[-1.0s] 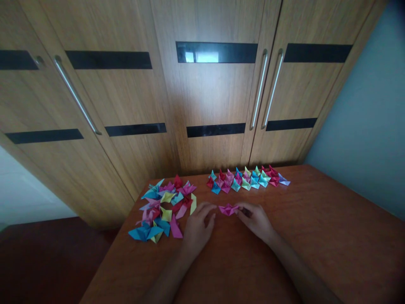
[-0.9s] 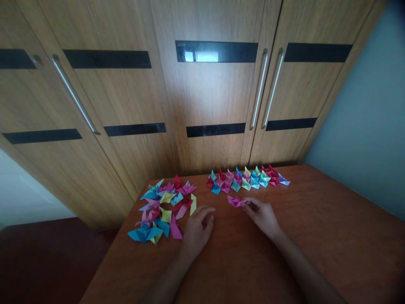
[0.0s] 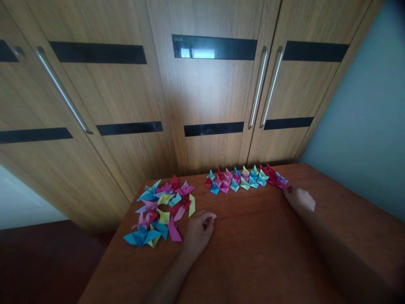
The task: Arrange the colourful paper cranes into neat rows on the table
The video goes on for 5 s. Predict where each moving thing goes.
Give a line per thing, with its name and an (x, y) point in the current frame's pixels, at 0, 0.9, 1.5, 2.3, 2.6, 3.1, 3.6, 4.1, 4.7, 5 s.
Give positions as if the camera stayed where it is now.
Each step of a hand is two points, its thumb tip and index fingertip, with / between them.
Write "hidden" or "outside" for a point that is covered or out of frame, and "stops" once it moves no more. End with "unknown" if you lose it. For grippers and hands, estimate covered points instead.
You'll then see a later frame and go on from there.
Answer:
red paper crane: (185, 202) (185, 202) (187, 202) (212, 209) (226, 221) (279, 184) (273, 187) stops
left hand: (212, 220)/(218, 220) (182, 196)/(182, 190) (190, 205)/(188, 205) (203, 211)/(210, 208) (216, 222)/(224, 217) (216, 229)/(222, 227) (216, 231)/(223, 228) (216, 231)/(223, 229) (164, 210)/(165, 206) (146, 218)/(148, 209)
right hand: (285, 189)/(288, 190) (248, 199)/(249, 203) (248, 202)/(249, 206) (238, 211)/(236, 210) (232, 221)/(229, 221) (282, 190)/(283, 190) (276, 192)/(279, 194) (275, 191)/(278, 193) (243, 203)/(244, 206) (243, 204)/(244, 208)

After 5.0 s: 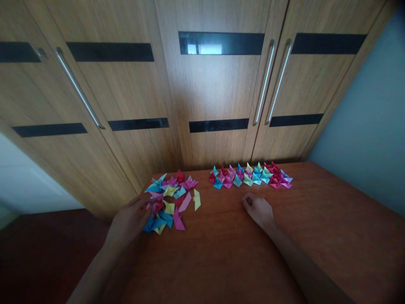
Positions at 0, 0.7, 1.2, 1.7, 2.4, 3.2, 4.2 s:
yellow paper crane: (169, 208) (174, 205) (208, 209) (228, 209) (266, 186) stops
left hand: (152, 206)/(154, 198) (171, 210)/(170, 212) (198, 209)/(205, 207) (211, 217)/(218, 209) (214, 222)/(221, 222) stops
right hand: (244, 199)/(246, 203) (244, 199)/(246, 203) (237, 209)/(235, 210) (237, 211)/(235, 213) (269, 190)/(272, 192) (247, 196)/(250, 195) (268, 189)/(271, 192)

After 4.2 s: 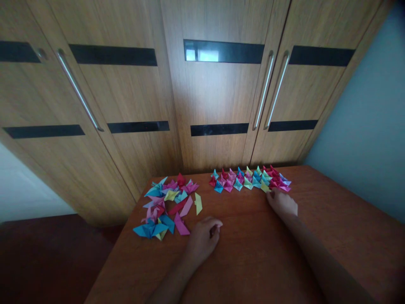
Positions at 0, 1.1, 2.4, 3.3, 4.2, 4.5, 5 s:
yellow paper crane: (171, 195) (172, 195) (230, 212) (257, 190) stops
left hand: (217, 229)/(224, 229) (168, 200)/(169, 197) (215, 219)/(218, 211) (215, 221)/(221, 220) (216, 222)/(221, 221) (215, 222)/(221, 221) (200, 211)/(205, 206)
right hand: (269, 193)/(272, 196) (242, 205)/(245, 209) (237, 214)/(239, 218) (260, 194)/(263, 197) (260, 195)/(262, 198) (257, 197)/(260, 201) (239, 207)/(241, 212)

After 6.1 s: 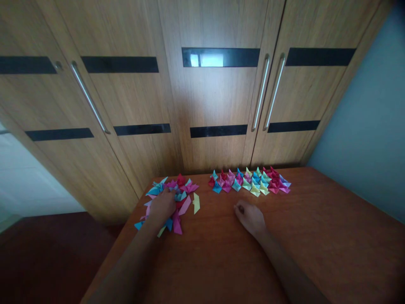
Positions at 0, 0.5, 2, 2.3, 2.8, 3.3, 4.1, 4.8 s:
light blue paper crane: (181, 196) (178, 196) (247, 190) stops
light pink paper crane: (157, 202) (157, 202) (157, 202) (157, 202) (157, 202) (157, 202) (157, 201) (170, 197)
left hand: (173, 198)/(176, 195) (171, 199)/(172, 200) (247, 194)/(248, 196) (249, 195)/(251, 195) (207, 206)/(211, 202) (147, 206)/(147, 202) (154, 201)/(155, 201) (167, 194)/(168, 191)
right hand: (237, 207)/(239, 212) (237, 206)/(239, 211) (252, 207)/(253, 211) (252, 207)/(253, 211) (247, 209)/(248, 214) (241, 211)/(244, 217) stops

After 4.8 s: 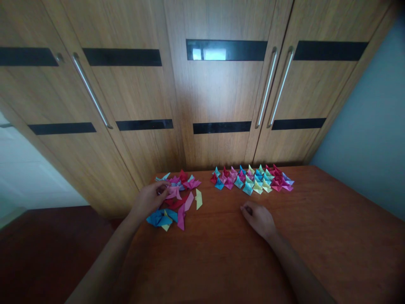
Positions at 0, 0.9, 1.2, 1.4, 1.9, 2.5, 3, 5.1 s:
red paper crane: hidden hidden hidden (178, 203) (236, 194) (238, 189) stops
left hand: (170, 189)/(170, 186) (172, 201)/(171, 202) (170, 201)/(170, 204) (180, 201)/(180, 200) (237, 199)/(240, 200) (239, 192)/(241, 193) (239, 193)/(240, 194) unknown

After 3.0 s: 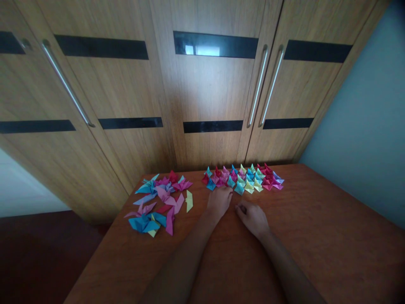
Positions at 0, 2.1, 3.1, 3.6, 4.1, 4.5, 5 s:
magenta paper crane: (165, 182) hidden (157, 178) (170, 185) (211, 218) (218, 218) (215, 220)
right hand: (238, 207)/(240, 213) (237, 208)/(240, 214) (237, 208)/(240, 214) (237, 208)/(240, 214) (226, 214)/(223, 210) (222, 219)/(219, 217) (223, 216)/(222, 219)

